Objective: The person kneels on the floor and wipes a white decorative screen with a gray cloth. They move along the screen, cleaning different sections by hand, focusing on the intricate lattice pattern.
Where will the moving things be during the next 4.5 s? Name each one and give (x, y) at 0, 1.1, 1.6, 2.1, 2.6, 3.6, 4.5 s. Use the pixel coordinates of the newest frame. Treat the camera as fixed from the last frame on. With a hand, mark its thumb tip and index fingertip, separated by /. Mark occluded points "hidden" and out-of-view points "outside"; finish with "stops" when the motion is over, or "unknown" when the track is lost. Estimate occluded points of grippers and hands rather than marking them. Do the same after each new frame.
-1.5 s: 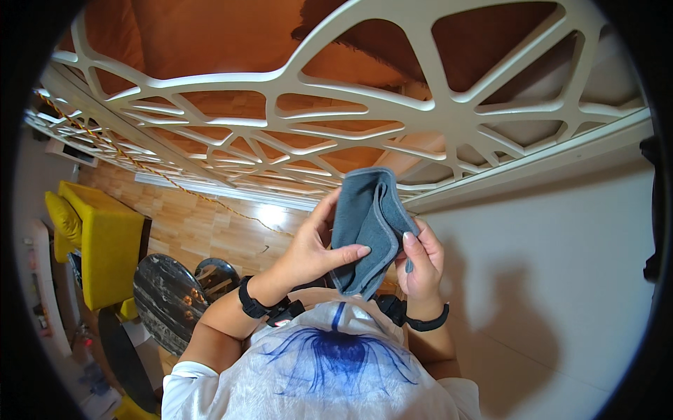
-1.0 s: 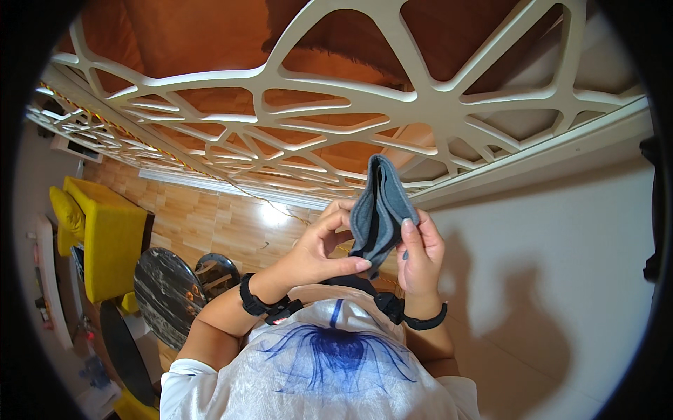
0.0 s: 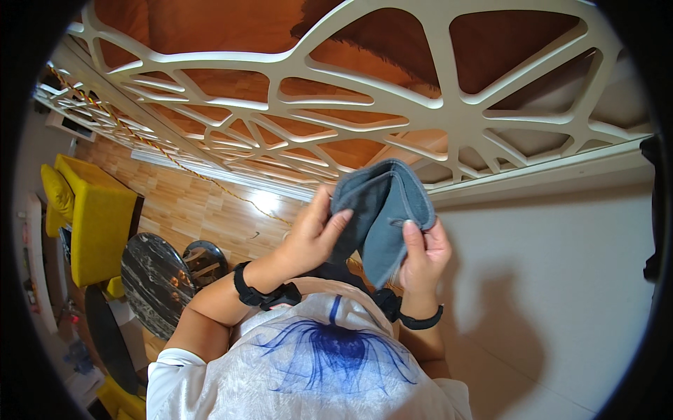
gray cloth: (383, 213) (360, 222) (357, 228) (348, 196) (283, 133) (267, 120) (318, 177)
left hand: (349, 214)/(347, 194) (299, 210)/(303, 198) (282, 205)/(292, 211) (301, 183)/(291, 167) (239, 117)/(224, 110) (278, 133)/(282, 110) (327, 199)/(327, 180)
right hand: (405, 224)/(408, 210) (424, 242)/(430, 233) (432, 255)/(423, 253) (394, 212)/(402, 203) (346, 154)/(345, 138) (307, 156)/(296, 136) (305, 216)/(352, 142)

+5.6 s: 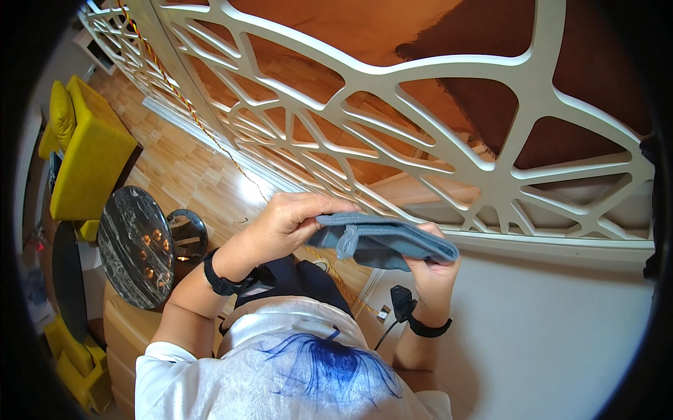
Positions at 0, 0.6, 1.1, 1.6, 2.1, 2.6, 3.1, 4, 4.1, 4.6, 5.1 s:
gray cloth: (381, 239) (363, 252) (368, 243) (381, 221) (382, 227) (369, 243) (367, 235) (354, 214) (352, 217) (350, 220) (356, 204)
left hand: (331, 226)/(356, 206) (337, 235)/(349, 219) (316, 237)/(337, 231) (337, 207)/(351, 171) (350, 199)/(356, 179) (338, 223)/(347, 207) (321, 189)/(345, 190) (352, 245)/(363, 220) (348, 238)/(360, 221) (334, 208)/(352, 204) (341, 194)/(349, 178)
right hand: (399, 248)/(405, 239) (415, 264)/(421, 257) (435, 264)/(424, 256) (416, 239)/(431, 218) (419, 226)/(439, 205) (412, 253)/(412, 245) (423, 259)/(404, 253) (359, 238)/(362, 221) (360, 236)/(363, 222) (352, 241)/(353, 232) (369, 216)/(377, 193)

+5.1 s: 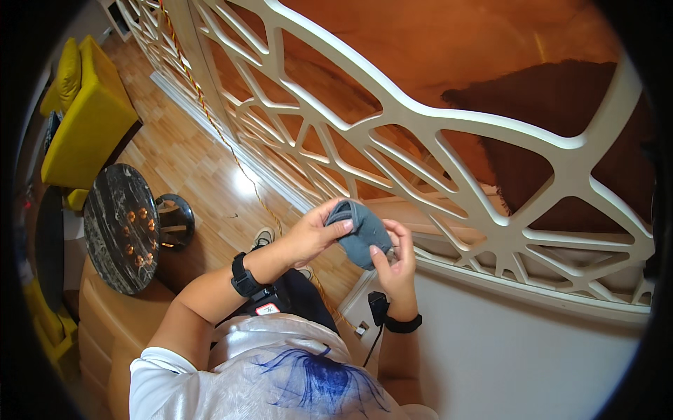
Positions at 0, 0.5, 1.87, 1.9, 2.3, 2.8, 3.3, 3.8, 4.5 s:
gray cloth: (362, 231) (395, 185) (414, 203) (408, 202) (412, 213) (419, 214) (423, 211) (450, 251) (452, 244)
left hand: (350, 220)/(359, 203) (380, 198)/(393, 188) (400, 207)/(410, 195) (394, 206)/(405, 193) (395, 228)/(413, 220) (403, 223)/(421, 211) (408, 220)/(425, 207) (436, 263)/(454, 259) (439, 259)/(456, 252)
right hand: (372, 244)/(385, 223) (410, 198)/(414, 186) (409, 218)/(415, 196) (405, 220)/(412, 198) (419, 231)/(427, 218) (412, 228)/(427, 211) (418, 228)/(434, 213) (445, 271)/(462, 261) (447, 258)/(464, 252)

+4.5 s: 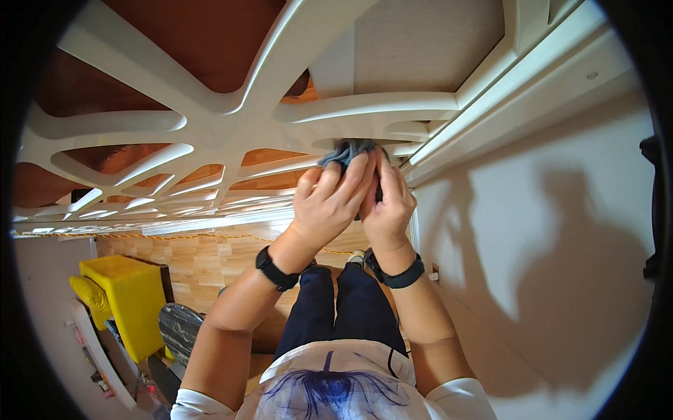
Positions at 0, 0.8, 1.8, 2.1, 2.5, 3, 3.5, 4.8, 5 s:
gray cloth: (353, 155) (286, 235) (233, 191) (218, 200) (218, 193) (249, 186) (237, 183) (228, 190) (226, 190)
left hand: (357, 186)/(365, 160) (271, 227)/(268, 204) (225, 196)/(220, 184) (218, 205)/(215, 191) (223, 209)/(216, 188) (258, 194)/(248, 176) (247, 199)/(238, 181) (233, 202)/(224, 193) (232, 201)/(224, 194)
right hand: (373, 172)/(379, 148) (294, 238)/(284, 228) (249, 198)/(235, 181) (223, 203)/(219, 183) (231, 204)/(222, 188) (251, 195)/(235, 181) (256, 199)/(238, 185) (237, 202)/(225, 190) (235, 203)/(224, 192)

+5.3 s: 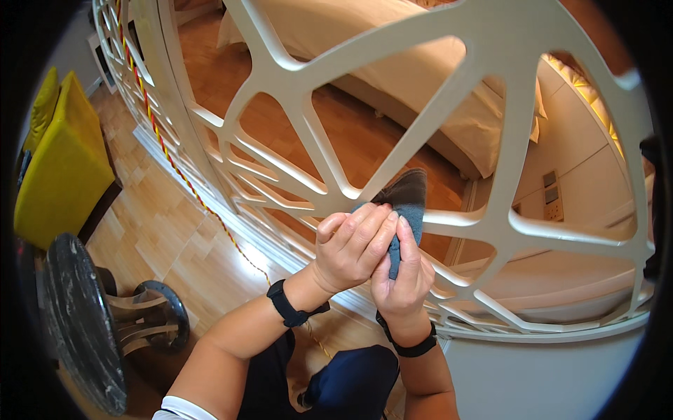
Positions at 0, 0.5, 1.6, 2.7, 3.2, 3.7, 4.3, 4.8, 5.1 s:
gray cloth: (402, 210) (370, 149) (338, 141) (299, 169) (334, 206) (449, 254) (453, 258) (485, 269) (470, 284)
left hand: (385, 236)/(392, 219) (347, 193)/(352, 175) (324, 172)/(325, 168) (294, 173)/(301, 147) (323, 218)/(334, 208) (430, 280)/(451, 263) (434, 280)/(452, 266) (453, 275)/(473, 271) (460, 291)/(478, 286)
right hand: (383, 246)/(402, 220) (369, 214)/(381, 180) (314, 196)/(338, 152) (297, 189)/(316, 156) (341, 247)/(354, 221) (440, 286)/(465, 269) (444, 287)/(465, 270) (465, 298)/(497, 284) (463, 289)/(485, 270)

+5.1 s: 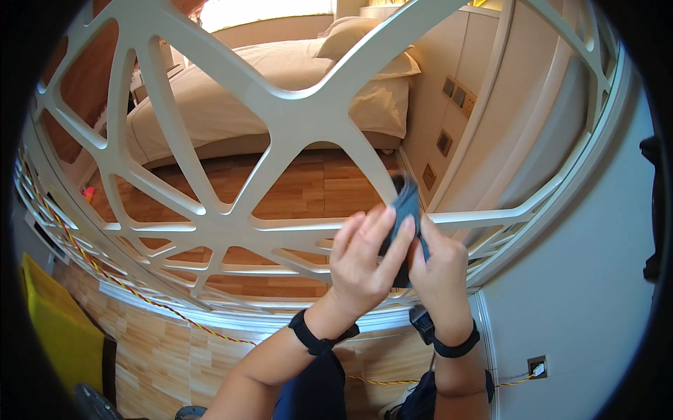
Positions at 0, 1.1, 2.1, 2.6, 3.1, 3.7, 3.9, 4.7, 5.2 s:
gray cloth: (405, 220) (374, 208) (501, 216) (507, 214) (501, 216) (391, 247) (443, 256) (487, 233) (499, 232)
left hand: (399, 235)/(407, 214) (359, 238)/(363, 227) (475, 236)/(490, 207) (492, 228)/(500, 207) (488, 234)/(498, 214) (385, 266)/(404, 247) (421, 269)/(430, 246) (466, 253)/(472, 232) (480, 256)/(495, 241)
right hand: (408, 231)/(413, 195) (384, 239)/(400, 191) (499, 225)/(507, 204) (509, 222)/(516, 202) (504, 226)/(510, 207) (404, 271)/(410, 248) (450, 266)/(453, 246) (484, 251)/(485, 238) (503, 246)/(509, 233)

